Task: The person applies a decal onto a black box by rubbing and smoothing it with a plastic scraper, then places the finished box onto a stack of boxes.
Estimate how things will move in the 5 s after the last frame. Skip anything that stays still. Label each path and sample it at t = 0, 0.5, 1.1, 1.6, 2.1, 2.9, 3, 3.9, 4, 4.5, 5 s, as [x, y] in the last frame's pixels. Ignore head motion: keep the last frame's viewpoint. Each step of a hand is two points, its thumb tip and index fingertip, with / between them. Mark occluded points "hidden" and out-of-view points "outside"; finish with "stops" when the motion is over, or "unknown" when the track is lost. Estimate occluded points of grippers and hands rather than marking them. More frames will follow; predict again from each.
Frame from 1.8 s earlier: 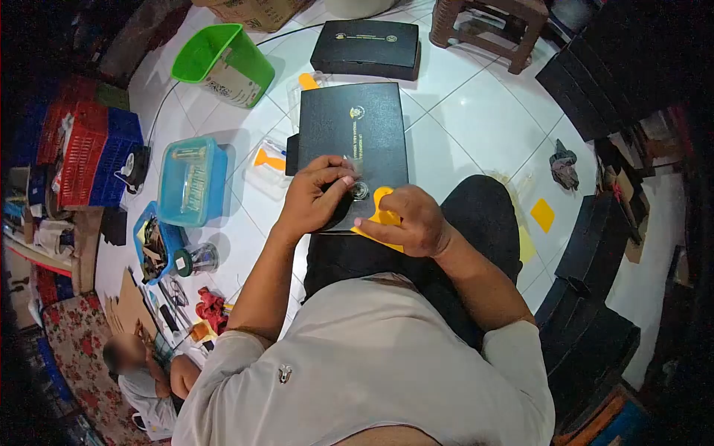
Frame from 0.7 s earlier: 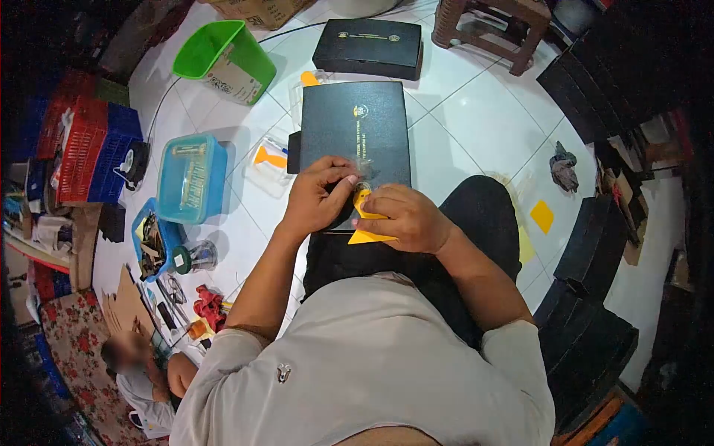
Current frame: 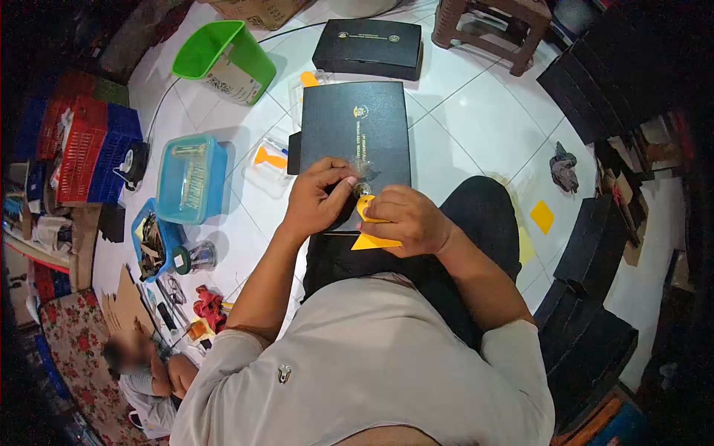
yellow plastic scraper with handle: [371, 226] [372, 224] [374, 245] [392, 201] [397, 222] [405, 231] [407, 232] [408, 240] [408, 240] [403, 244] [401, 248]
clear transfer film: [364, 176] [362, 176] [361, 180] [368, 193] [366, 201] [377, 221] [378, 222] [379, 227] [379, 228] [378, 234] [377, 235]
left hand: [351, 182]/[354, 178] [351, 182]/[354, 177] [348, 184]/[353, 180] [348, 210]/[363, 189] [327, 197]/[330, 166] [329, 202]/[330, 177] stops
right hand: [378, 239]/[365, 229] [378, 233]/[367, 220] [373, 244]/[366, 233] [376, 202]/[372, 184] [393, 234]/[381, 226] [408, 243]/[397, 237] [408, 244]/[398, 238] [405, 249]/[398, 245] [406, 251]/[398, 245] [404, 255]/[396, 252] [403, 260]/[392, 257]

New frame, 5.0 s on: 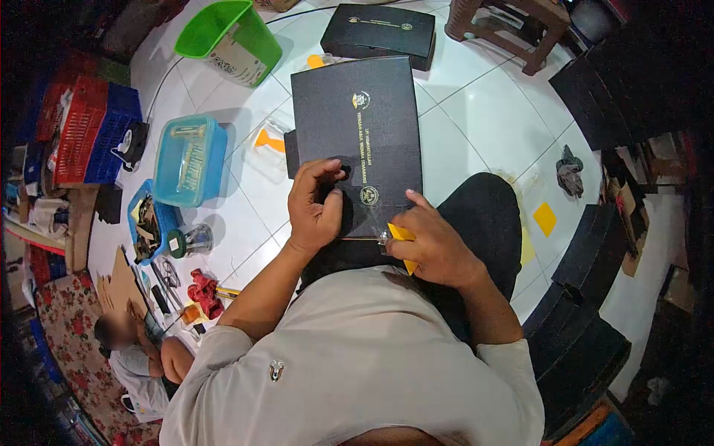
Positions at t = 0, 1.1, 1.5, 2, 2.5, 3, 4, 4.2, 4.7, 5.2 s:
black box with gold lettering: [358, 143] [359, 142] [359, 143] [362, 144] [361, 144] [362, 144] [375, 147] [370, 137] [420, 90] [442, 102]
yellow plastic scraper with handle: [403, 242] [405, 241] [408, 241] [411, 241] [412, 241] [416, 241] [456, 215] [479, 196] [503, 189] [469, 183]
clear transfer film: [379, 227] [380, 228] [382, 228] [384, 228] [385, 227] [387, 225] [426, 218] [452, 187] [446, 182] [441, 177]
left hand: [333, 190]/[336, 163] [333, 190]/[336, 164] [334, 190]/[336, 163] [334, 188]/[335, 163] [334, 188]/[335, 162] [333, 185]/[333, 159] [321, 155]/[326, 157] [323, 151]/[336, 154] [414, 101]/[419, 104] [427, 165]/[435, 170]
right hand: [405, 255]/[393, 251] [404, 256]/[397, 252] [408, 255]/[404, 253] [411, 255]/[404, 251] [413, 256]/[405, 252] [413, 254]/[406, 250] [438, 217]/[446, 214] [470, 188]/[483, 169] [517, 174]/[519, 163] [457, 165]/[462, 155]

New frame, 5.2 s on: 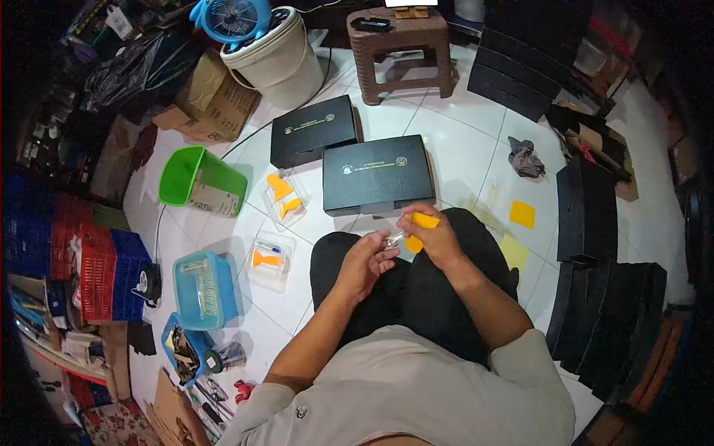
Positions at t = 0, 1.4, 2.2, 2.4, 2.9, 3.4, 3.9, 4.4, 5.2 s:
black box with gold lettering: [376, 174] [376, 174] [380, 173] [379, 172] [387, 175] [386, 181] [385, 179] [378, 178] [330, 261]
yellow plastic scraper with handle: [419, 231] hidden [481, 210] [514, 226] hidden hidden hidden [518, 266] [518, 266]
clear transfer film: [394, 239] [170, 189] hidden hidden hidden hidden hidden hidden hidden
pale yellow paper sheet: [513, 252] [513, 252] [513, 252] [513, 252] [513, 252] [511, 242] [507, 251] [519, 227] [449, 240]
left hand: [376, 235]/[388, 234] [166, 190]/[159, 182] [335, 197]/[319, 197] [346, 200]/[332, 196] [348, 202]/[340, 198] [348, 209]/[339, 196] [348, 213]/[331, 194] [337, 217]/[331, 190] [293, 327]/[287, 298]
right hand: [402, 223]/[404, 211] [381, 258]/[380, 245] [461, 211]/[475, 199] [497, 225]/[514, 219] [500, 253]/[515, 230] [501, 251]/[518, 235] [505, 244]/[516, 243] [531, 223]/[533, 221] [482, 197]/[431, 195]

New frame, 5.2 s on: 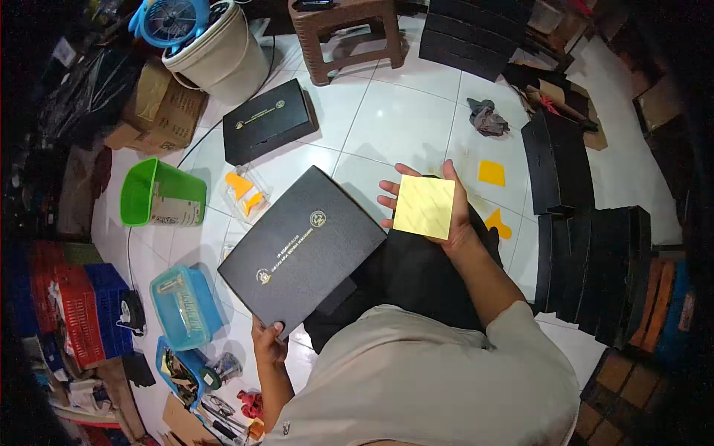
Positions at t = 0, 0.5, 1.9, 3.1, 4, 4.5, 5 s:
black box with gold lettering: [301, 251] [304, 260] [295, 269] [288, 268] [290, 271] [292, 271] [294, 266]
pale yellow paper sheet: [424, 207] [391, 201] [302, 240] [286, 314] [288, 242] [269, 267] [266, 277]
left hand: [279, 327]/[267, 297] [294, 333]/[273, 296] [312, 330]/[280, 300] [280, 330]/[276, 297] [295, 315]/[279, 294] stops
right hand: [450, 160]/[396, 165] [419, 196]/[416, 158] [322, 256]/[307, 228] [334, 334]/[298, 329] [337, 245]/[323, 217] [304, 286]/[285, 256] [302, 300]/[275, 278]

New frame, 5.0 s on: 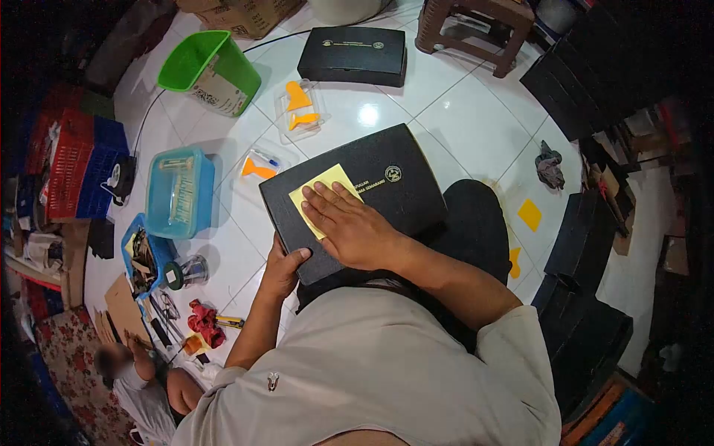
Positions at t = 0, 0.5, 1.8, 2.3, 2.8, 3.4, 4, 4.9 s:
black box with gold lettering: [353, 202] [354, 202] [352, 205] [354, 201] [354, 200] [287, 140] [362, 127] [443, 89]
pale yellow paper sheet: [324, 200] [320, 223] [381, 178] [325, 198] [342, 243] [475, 161] stops
left hand: [307, 253]/[295, 222] [307, 253]/[296, 222] [307, 255]/[295, 222] [306, 254]/[296, 222] [308, 266]/[296, 223] [248, 217]/[227, 172] [284, 166]/[285, 135] [297, 253]/[281, 233]
right hand: [323, 239]/[308, 204] [330, 258]/[304, 237] [369, 207]/[365, 175] [321, 236]/[307, 205] [352, 279]/[334, 266] [471, 166]/[480, 153] [447, 160]/[434, 138] [477, 154]/[492, 133]

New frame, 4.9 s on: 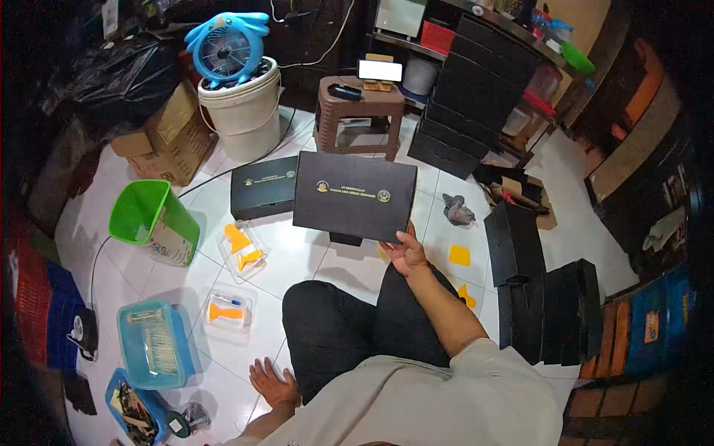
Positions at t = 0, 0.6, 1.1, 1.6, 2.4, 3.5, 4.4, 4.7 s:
black box with gold lettering: [355, 196] [355, 195] [348, 200] [344, 200] [317, 240] [335, 312] [337, 314] [338, 318]
left hand: [287, 373]/[265, 361] [285, 372]/[264, 360] [285, 373]/[265, 360] [285, 373]/[265, 360] [284, 369]/[264, 358] [304, 353]/[250, 319] [275, 367]/[255, 316] [281, 365]/[256, 320]
right hand: [397, 235]/[402, 213] [399, 230]/[398, 217] [392, 231]/[392, 216] [391, 231]/[390, 216] [389, 234]/[374, 232] [463, 284]/[470, 273] [456, 273]/[464, 264] [461, 268]/[467, 257]

